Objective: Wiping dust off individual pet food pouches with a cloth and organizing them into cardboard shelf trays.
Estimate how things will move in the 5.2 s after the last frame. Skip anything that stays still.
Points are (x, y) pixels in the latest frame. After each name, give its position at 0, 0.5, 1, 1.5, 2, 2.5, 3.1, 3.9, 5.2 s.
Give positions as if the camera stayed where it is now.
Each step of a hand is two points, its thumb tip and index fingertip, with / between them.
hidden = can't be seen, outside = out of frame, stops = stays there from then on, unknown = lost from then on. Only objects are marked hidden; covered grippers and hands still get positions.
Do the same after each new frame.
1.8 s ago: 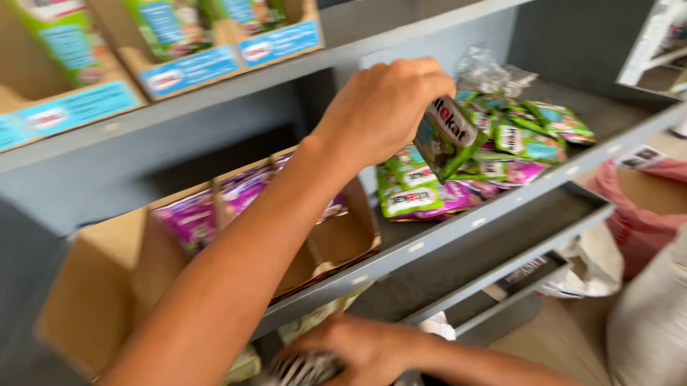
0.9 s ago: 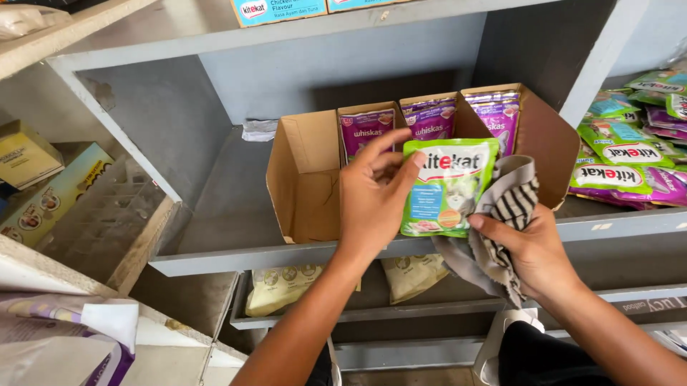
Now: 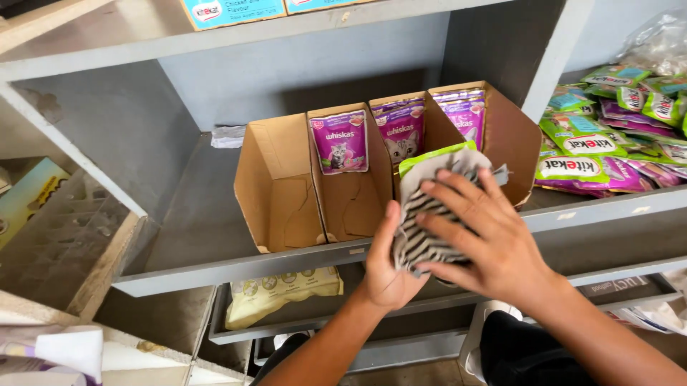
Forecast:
green Kitekat pouch: (435, 161) (429, 164) (424, 166) (411, 207) (399, 247) (436, 168) (435, 172) (397, 195) (401, 180)
grey striped cloth: (440, 214) (424, 202) (419, 228) (425, 216) (432, 210) (417, 233) (415, 237) (436, 217) (433, 221)
left hand: (393, 208)/(438, 195) (362, 212)/(435, 208) (357, 216)/(418, 193) (377, 219)/(424, 197) (360, 219)/(423, 192) (366, 218)/(421, 199) (366, 220)/(419, 199) (377, 220)/(419, 194) (354, 214)/(421, 191)
right hand: (417, 267)/(422, 219) (415, 234)/(413, 174) (416, 266)/(403, 217) (414, 260)/(406, 198) (420, 237)/(415, 182) (415, 277)/(389, 224) (411, 282)/(388, 230) (435, 243)/(427, 189) (422, 250)/(424, 193)

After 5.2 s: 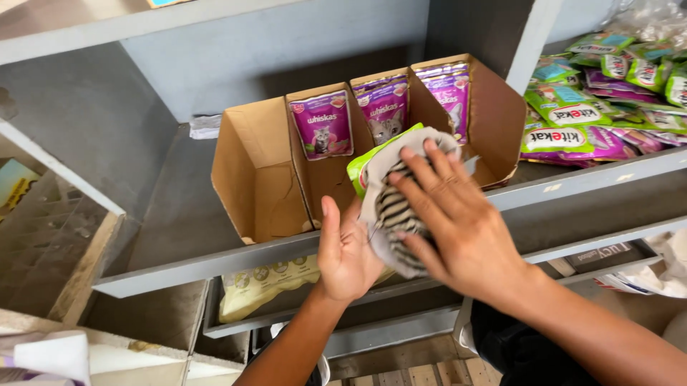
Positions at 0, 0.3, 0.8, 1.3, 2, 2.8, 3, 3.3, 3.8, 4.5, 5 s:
green Kitekat pouch: (374, 163) (367, 168) (392, 161) (372, 167) (380, 165) (368, 167) stops
grey striped cloth: (408, 204) (407, 203) (392, 229) (393, 217) (388, 234) (392, 214) (390, 216) (392, 212) (381, 234) (383, 224) (381, 230)
left hand: (326, 202)/(395, 173) (326, 200)/(398, 171) (333, 199)/(393, 179) (342, 200)/(396, 181) (314, 194)/(377, 182) (325, 196)/(384, 175) (325, 197)/(385, 183) (332, 198)/(389, 182) (315, 195)/(378, 185) (315, 195)/(376, 175) (313, 195)/(371, 180)
right hand: (399, 234)/(397, 175) (401, 231)/(396, 172) (398, 264)/(368, 214) (398, 256)/(372, 202) (397, 270)/(366, 217) (395, 246)/(378, 190) (401, 246)/(375, 193) (400, 245)/(376, 189) (389, 276)/(358, 229) (396, 256)/(367, 204) (393, 275)/(361, 225)

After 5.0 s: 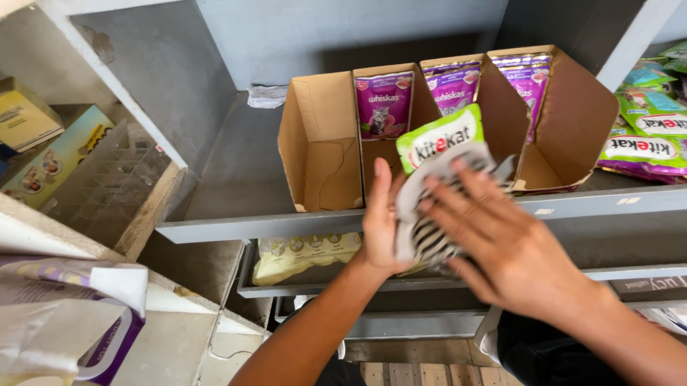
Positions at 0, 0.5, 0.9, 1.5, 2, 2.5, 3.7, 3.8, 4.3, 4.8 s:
green Kitekat pouch: (442, 144) (431, 150) (427, 146) (412, 146) (404, 146) (408, 146) (419, 144) (409, 145) (409, 153) (447, 150)
grey striped cloth: (445, 212) (461, 199) (450, 207) (447, 209) (444, 219) (438, 233) (436, 226) (446, 212) (490, 179) (444, 219)
left hand: (375, 168)/(440, 160) (406, 162)/(440, 149) (397, 162)/(432, 149) (385, 158)/(419, 147) (368, 155)/(406, 136) (365, 153)/(408, 136) (386, 152)/(436, 133) (377, 157)/(411, 141) (378, 154)/(409, 132) (371, 162)/(442, 145)
right hand: (448, 260)/(427, 203) (465, 229)/(453, 173) (453, 247)/(435, 191) (458, 251)/(435, 194) (458, 248)/(433, 190) (448, 264)/(424, 211) (442, 265)/(416, 216) (455, 243)/(429, 193) (493, 201)/(489, 154) (454, 249)/(424, 204)

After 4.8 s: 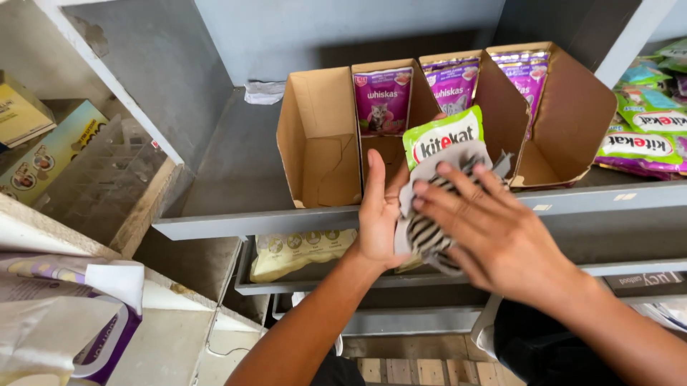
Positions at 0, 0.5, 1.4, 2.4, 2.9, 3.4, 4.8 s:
green Kitekat pouch: (445, 145) (434, 144) (432, 147) (489, 145) (443, 154) (461, 126) (470, 135)
grey striped cloth: (442, 214) (458, 196) (463, 189) (534, 186) (570, 170) (458, 195) (456, 210)
left hand: (369, 157)/(441, 140) (387, 162)/(463, 163) (387, 162)/(464, 154) (437, 169)/(419, 112) (419, 168)/(446, 144) (388, 169)/(459, 157) (400, 173)/(467, 160)
right hand: (453, 245)/(422, 199) (463, 227)/(451, 166) (457, 221)/(453, 162) (522, 187)/(524, 172) (555, 213)/(572, 144) (453, 227)/(446, 165) (450, 251)/(438, 185)

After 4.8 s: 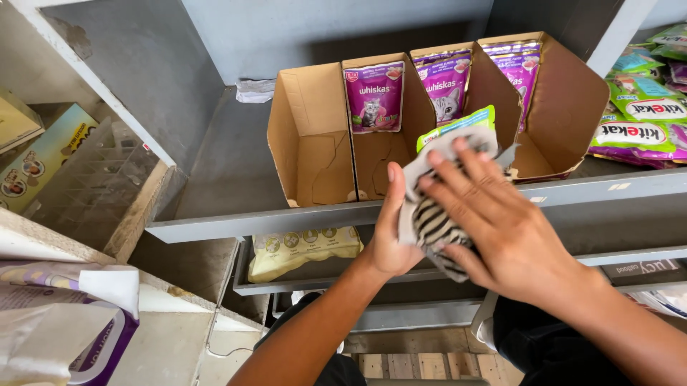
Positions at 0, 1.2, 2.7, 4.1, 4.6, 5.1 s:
green Kitekat pouch: (458, 129) (438, 134) (411, 139) (396, 137) (393, 141) (405, 147)
grey striped cloth: (445, 206) (440, 210) (444, 206) (430, 228) (433, 219) (461, 198)
left hand: (390, 170)/(456, 154) (365, 167)/(434, 154) (369, 158)/(422, 135) (344, 154)/(392, 127) (342, 153)/(388, 125) (364, 150)/(422, 122)
right hand: (441, 246)/(427, 181) (438, 257)/(423, 190) (441, 241)/(430, 176) (436, 262)/(411, 204) (442, 262)/(418, 200) (472, 236)/(456, 179)

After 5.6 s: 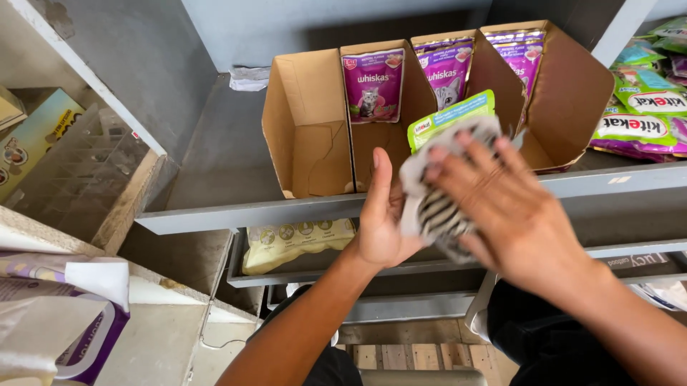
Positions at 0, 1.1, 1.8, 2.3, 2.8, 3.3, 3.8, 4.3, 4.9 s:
green Kitekat pouch: (453, 123) (452, 122) (456, 132) (515, 98) (510, 109) (523, 115) outside outside outside
grey striped cloth: (451, 191) (459, 183) (476, 199) (557, 163) (564, 168) (596, 177) (552, 180) (488, 186) (481, 205)
left hand: (378, 156)/(455, 150) (382, 155)/(465, 146) (392, 161)/(445, 104) (430, 159)/(430, 98) (439, 156)/(435, 112) (567, 108)/outside unknown
right hand: (454, 232)/(435, 169) (454, 223)/(455, 152) (455, 227)/(474, 134) (536, 155)/(535, 125) (543, 165)/(541, 141) (562, 176)/(564, 174) (537, 174)/(535, 180) (475, 208)/(476, 167) (476, 225)/(471, 182)

